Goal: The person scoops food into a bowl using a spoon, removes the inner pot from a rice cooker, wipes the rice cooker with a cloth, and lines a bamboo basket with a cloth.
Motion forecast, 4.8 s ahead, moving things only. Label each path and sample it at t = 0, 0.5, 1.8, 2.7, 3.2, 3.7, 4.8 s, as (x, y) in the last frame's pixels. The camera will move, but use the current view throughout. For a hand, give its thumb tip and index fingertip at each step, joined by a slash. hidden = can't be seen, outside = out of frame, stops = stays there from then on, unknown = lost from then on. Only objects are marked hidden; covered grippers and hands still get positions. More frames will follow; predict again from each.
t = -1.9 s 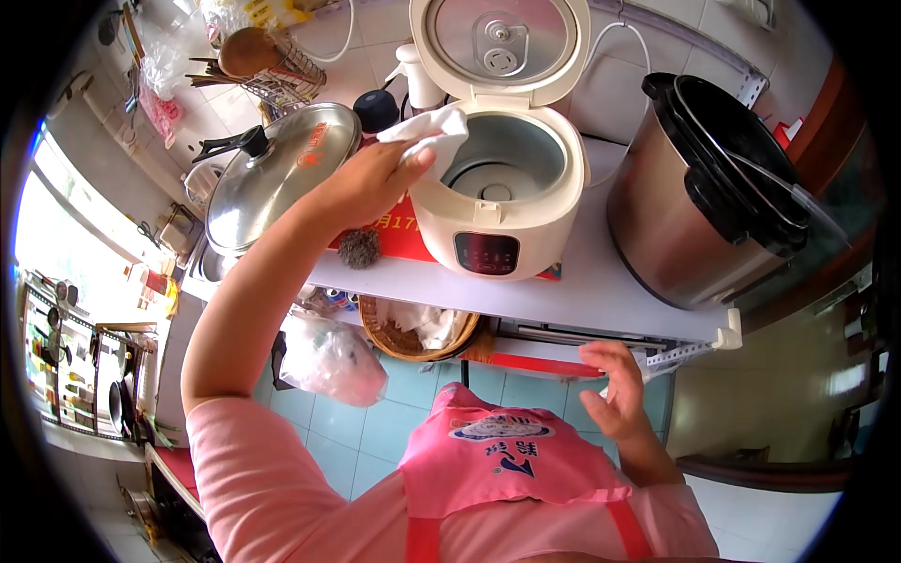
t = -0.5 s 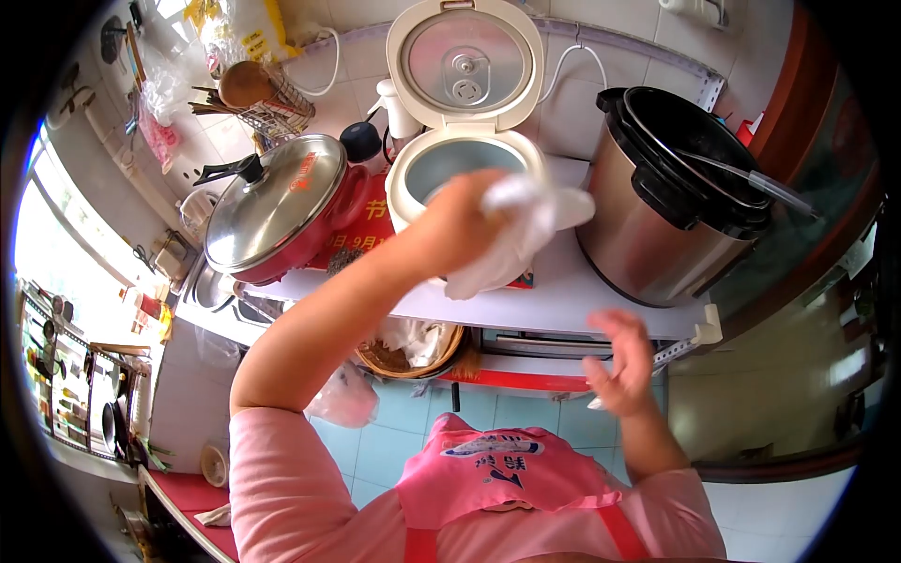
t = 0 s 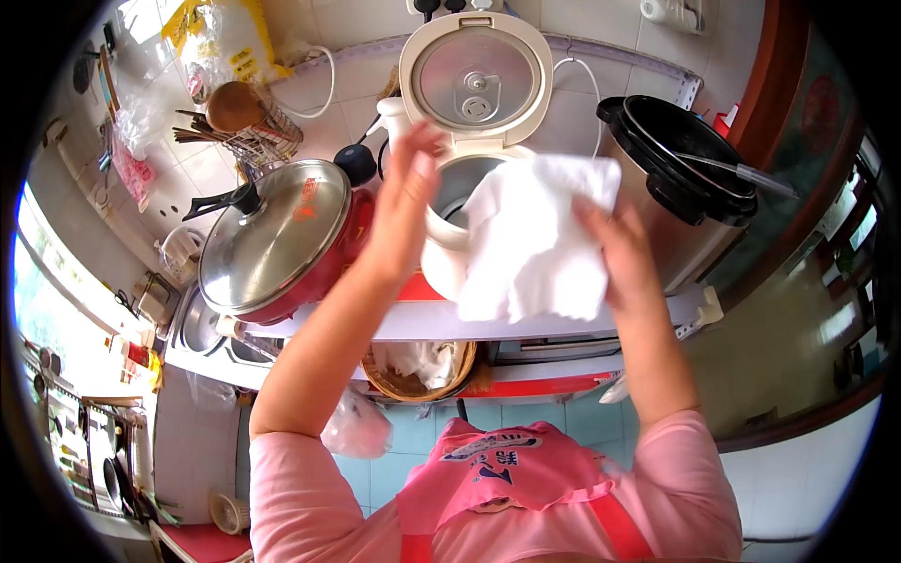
white wiping cloth: (538, 239) (506, 78) (516, 100) (537, 72) (518, 74) (503, 82) (521, 113)
cream rice cooker with hinged lid: (458, 211) (485, 217) (485, 219) (480, 216) stops
left hand: (424, 152)/(428, 123) (412, 94)/(407, 65) stops
right hand: (578, 201)/(569, 175) (497, 71)/(515, 54) (501, 128)/(495, 123) (516, 98)/(519, 89) (490, 100)/(496, 92) (482, 112)/(484, 104) (487, 140)/(469, 132)

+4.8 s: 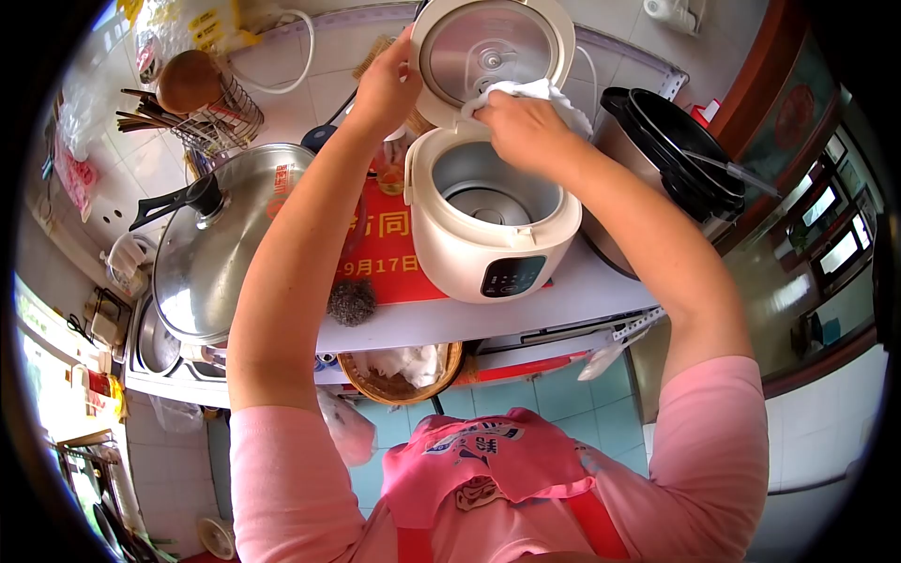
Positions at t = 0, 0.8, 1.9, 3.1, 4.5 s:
white wiping cloth: (542, 99) (512, 107) (556, 132) (406, 172) (440, 132)
cream rice cooker with hinged lid: (491, 208) (491, 210) (489, 203) (460, 210) (492, 209)
left hand: (412, 71)/(415, 27) (415, 72)/(417, 29) (451, 294)/(475, 253) (455, 283)/(476, 248) (466, 280)/(473, 233)
right hand: (503, 125)/(479, 114) (508, 130)/(486, 113) (565, 115)/(544, 95) (429, 175)/(404, 179) (458, 122)/(428, 120)

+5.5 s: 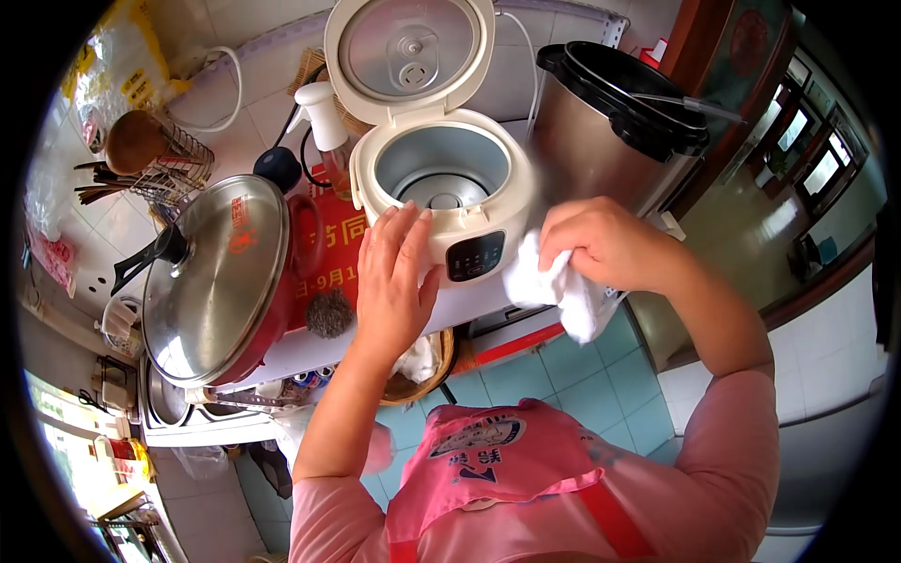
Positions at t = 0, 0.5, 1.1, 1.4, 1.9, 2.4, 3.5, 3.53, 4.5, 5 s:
white wiping cloth: (560, 287) (500, 235) (583, 202) (556, 168) (452, 199) (466, 190) (504, 181) (502, 163) (377, 198) (527, 57)
left hand: (430, 272)/(427, 213) (413, 271)/(409, 221) (429, 274)/(412, 226) (429, 274)/(412, 229) (423, 278)/(408, 224) (419, 277)/(409, 224) (419, 282)/(403, 226) (419, 281)/(403, 226) (418, 275)/(348, 238) (407, 287)/(338, 250)
right hand: (578, 236)/(546, 242) (533, 247)/(511, 248) (608, 189)/(607, 172) (586, 153)/(581, 129) (443, 174)/(433, 176) (474, 181)/(464, 191) (481, 137)/(467, 151) (483, 120)/(468, 129) (415, 246)/(395, 258) (540, 45)/(525, 42)

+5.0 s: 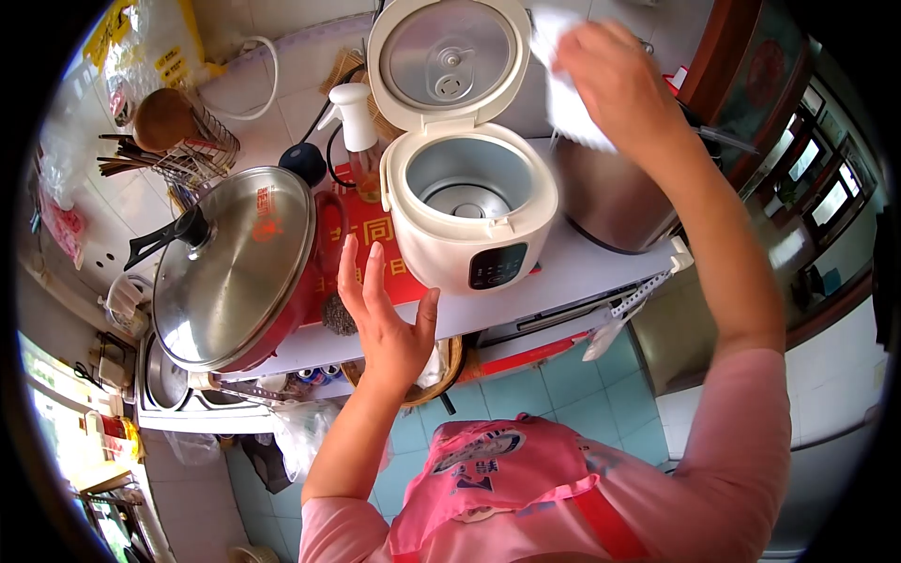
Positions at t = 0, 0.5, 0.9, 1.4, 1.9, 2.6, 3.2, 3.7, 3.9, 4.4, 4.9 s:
white wiping cloth: (566, 82) (444, 79) (537, 130) (565, 69) (606, 206) (627, 197) (408, 115) (514, 172) (514, 376) (638, 367) (644, 378)
left hand: (434, 288)/(374, 246) (383, 339)/(340, 297) unknown
right hand: (578, 71)/(565, 68) (471, 88)/(456, 89) (542, 92)/(532, 93) (561, 32)/outside (628, 174)/(568, 117) (676, 185)/(640, 157) (376, 171)/(362, 165) (512, 251)/(483, 232) (535, 382)/(508, 376) (662, 336)/(633, 335) (675, 357)/(655, 350)

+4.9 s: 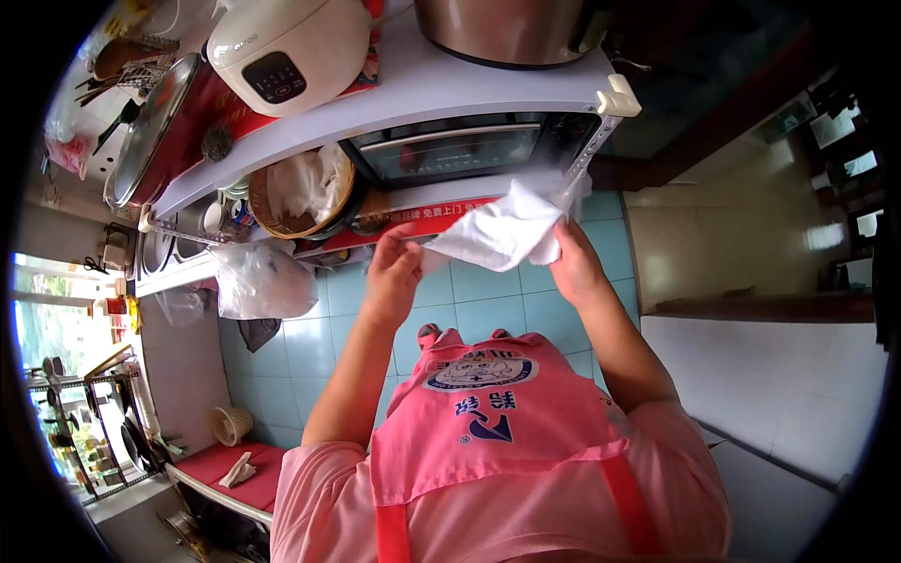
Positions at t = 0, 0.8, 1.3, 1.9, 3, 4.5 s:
white wiping cloth: (500, 232) (395, 285) (369, 265) (394, 269) (410, 270) (431, 147)
left hand: (416, 248)/(412, 226) (378, 325)/(379, 293) (316, 283)/(313, 277) (324, 252)/(342, 251) (362, 263)/(361, 248) (400, 169)/(397, 157)
right hand: (557, 217)/(536, 202) (365, 290)/(361, 269) (398, 246)/(406, 234) (436, 252)/(444, 257) (423, 260)/(426, 247) (437, 148)/(454, 131)

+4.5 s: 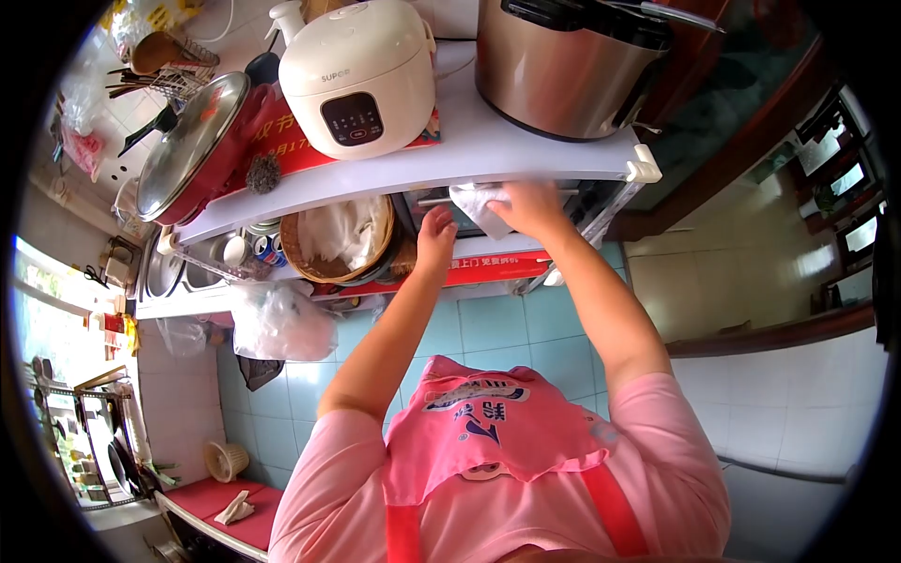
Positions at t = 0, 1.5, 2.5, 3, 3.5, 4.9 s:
white wiping cloth: (481, 205) (492, 214) (502, 208) stops
round bamboo basket: (336, 236) (336, 236) (331, 236) (300, 281) (366, 394) (313, 549)
off-white liner cloth: (341, 231) (341, 231) (335, 233) (310, 279) (368, 389) (308, 528)
left hand: (454, 224)/(449, 213) (467, 207)/(459, 210) (333, 274)/(342, 270) (315, 337)/(318, 324) (389, 448)/(381, 436) outside/(348, 560)
right hand: (494, 208)/(507, 193) (536, 201)/(534, 189) (393, 322)/(387, 306) (351, 315)/(341, 299) (383, 392)/(380, 387) (275, 504)/(257, 490)

